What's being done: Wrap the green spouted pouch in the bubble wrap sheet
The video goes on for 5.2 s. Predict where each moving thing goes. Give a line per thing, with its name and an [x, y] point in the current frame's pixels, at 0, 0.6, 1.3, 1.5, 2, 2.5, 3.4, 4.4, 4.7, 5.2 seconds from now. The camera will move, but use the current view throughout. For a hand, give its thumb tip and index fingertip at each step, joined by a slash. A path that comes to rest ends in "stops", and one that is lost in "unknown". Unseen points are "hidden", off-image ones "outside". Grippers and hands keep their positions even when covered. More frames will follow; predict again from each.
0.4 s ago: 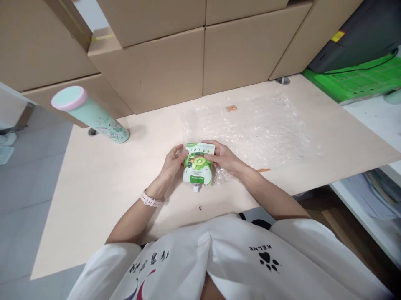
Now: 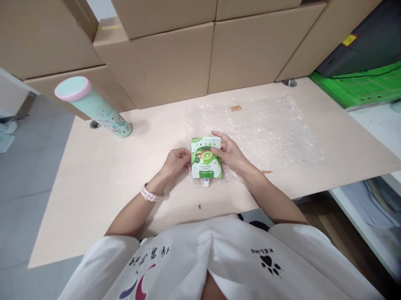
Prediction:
green and white spouted pouch: [206, 159] [201, 163] [216, 150] [216, 152] [218, 157] [215, 152] [216, 153] [220, 152] stops
clear bubble wrap sheet: [252, 138] [248, 138] [246, 132] [245, 128] [243, 131] [243, 130] [244, 130] [239, 134] [240, 134] [233, 134]
left hand: [196, 155]/[191, 157] [195, 155]/[188, 156] [228, 172]/[236, 167] [233, 172]/[233, 170] [226, 179]/[225, 169] [227, 173]/[223, 163] [210, 155]/[204, 149] [230, 169]/[234, 161] [225, 163]/[229, 157] [223, 151]/[219, 132]
right hand: [210, 148]/[211, 132] [205, 156]/[203, 154] [221, 152]/[221, 153] [231, 142]/[230, 142] [227, 146]/[222, 147] [231, 142]/[228, 145] [228, 147]/[223, 146] [241, 145]/[237, 145] [231, 147]/[228, 148] [223, 147]/[223, 147]

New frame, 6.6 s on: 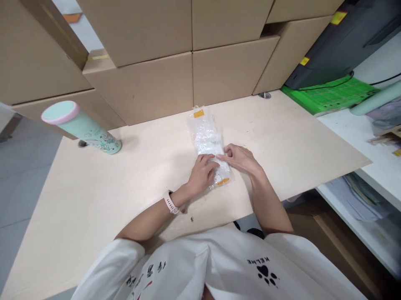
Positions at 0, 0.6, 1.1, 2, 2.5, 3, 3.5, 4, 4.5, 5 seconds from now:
green and white spouted pouch: [214, 161] [205, 168] [210, 150] [202, 153] [205, 138] [207, 162] [199, 173] [209, 172] [190, 176] [191, 177]
clear bubble wrap sheet: [210, 148] [200, 163] [211, 154] [203, 155] [205, 140] [204, 155] [218, 143] [225, 142] [219, 135] [226, 152]
left hand: [210, 169]/[219, 168] [193, 142]/[199, 134] [200, 145]/[203, 140] [202, 156]/[200, 140] [200, 147]/[184, 126] [201, 153]/[190, 137] [186, 142]/[175, 130] [225, 177]/[226, 165] [206, 158]/[194, 167] [177, 173]/[174, 172]
right hand: [217, 157]/[225, 154] [212, 170]/[211, 157] [214, 146]/[222, 145] [202, 154]/[200, 141] [206, 153]/[223, 125] [214, 145]/[218, 134] [243, 136]/[245, 124] [246, 135]/[245, 125] [258, 129]/[261, 121] [209, 153]/[208, 155]

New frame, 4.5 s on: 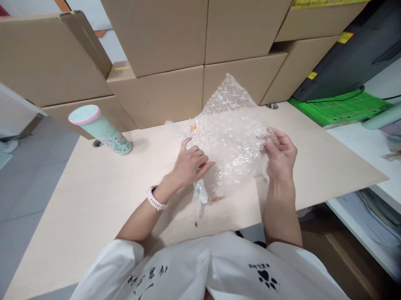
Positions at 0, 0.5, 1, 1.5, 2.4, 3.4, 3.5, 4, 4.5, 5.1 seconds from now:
green and white spouted pouch: [198, 179] [197, 181] [184, 184] [181, 186] [180, 184] [205, 175] [205, 175] [203, 176] [206, 179] [204, 176]
clear bubble wrap sheet: [227, 142] [233, 159] [233, 162] [233, 162] [233, 164] [234, 156] [234, 156] [228, 159] [221, 159] [219, 160]
left hand: [214, 163]/[202, 170] [184, 176]/[182, 175] unknown
right hand: [267, 138]/[269, 130] [217, 158]/[216, 160] [191, 183]/[183, 176] [191, 204]/[182, 174] [190, 201]/[182, 174] [213, 165]/[211, 166] [210, 172]/[209, 173] [204, 172]/[203, 171] [220, 172]/[219, 177] [211, 172]/[206, 169]

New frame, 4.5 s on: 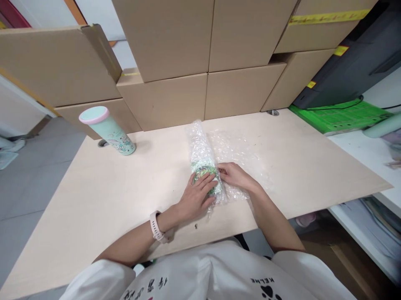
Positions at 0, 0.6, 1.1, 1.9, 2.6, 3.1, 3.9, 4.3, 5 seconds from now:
green and white spouted pouch: [207, 181] [205, 177] [202, 173] [199, 174] [202, 178] [201, 188] [200, 169] stops
clear bubble wrap sheet: [222, 162] [220, 163] [203, 160] [199, 163] [202, 165] [202, 187] [200, 171] stops
left hand: [214, 197]/[219, 184] [196, 176]/[189, 163] [214, 190]/[216, 177] [207, 188]/[209, 177] [207, 185]/[209, 184] [178, 155]/[199, 163] [195, 169]/[187, 148] [200, 178]/[198, 158] [195, 171]/[184, 155]
right hand: [221, 175]/[220, 179] [212, 173]/[207, 170] [211, 183]/[205, 183] [209, 172]/[209, 177] [204, 176]/[207, 166] [211, 188]/[206, 169] [202, 173]/[202, 153] [200, 180]/[197, 161] [205, 170]/[211, 152]

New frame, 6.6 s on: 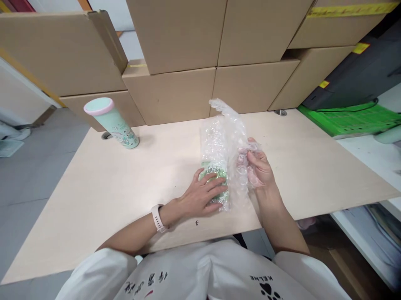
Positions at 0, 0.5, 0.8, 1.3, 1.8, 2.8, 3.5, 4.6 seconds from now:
green and white spouted pouch: [215, 182] [205, 177] [207, 169] [211, 171] [187, 176] [187, 172] [197, 167] [207, 170]
clear bubble wrap sheet: [230, 158] [249, 143] [241, 158] [246, 159] [239, 158] stops
left hand: [222, 204]/[230, 189] [208, 184]/[204, 179] [189, 172]/[193, 163] [201, 171]/[194, 157] [179, 155]/[177, 149] [187, 177]/[190, 160] [190, 161]/[188, 157] [200, 169]/[193, 158]
right hand: [246, 151]/[247, 140] [284, 142]/[291, 133] [311, 144]/[337, 134] [222, 166]/[225, 173] [203, 189]/[194, 175] [201, 182]/[197, 169] [202, 173]/[199, 175] [213, 169]/[210, 164]

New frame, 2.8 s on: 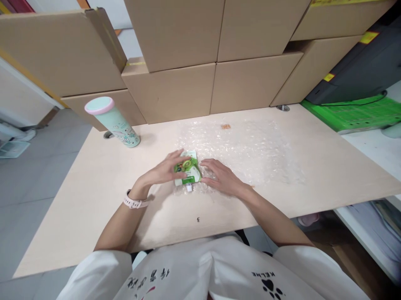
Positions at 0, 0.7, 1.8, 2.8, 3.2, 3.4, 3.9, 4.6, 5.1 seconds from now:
green and white spouted pouch: [187, 170] [197, 165] [208, 167] [225, 165] [227, 162] [238, 156] [243, 160] [233, 161] [231, 162]
clear bubble wrap sheet: [238, 155] [243, 155] [242, 154] [241, 150] [238, 148] [241, 146] [240, 148] [232, 150] [227, 147]
left hand: [187, 175]/[190, 158] [190, 159]/[189, 154] [200, 167]/[194, 155] [217, 165]/[210, 156] [235, 178]/[233, 156] [251, 180]/[249, 154] [253, 179]/[256, 161] [238, 183]/[241, 168] [246, 175]/[243, 162]
right hand: [202, 180]/[197, 166] [202, 171]/[200, 173] [214, 166]/[211, 161] [234, 157]/[232, 156] [232, 159]/[227, 161] [243, 159]/[240, 162] [259, 159]/[267, 161] [245, 152]/[240, 148] [231, 157]/[234, 153]

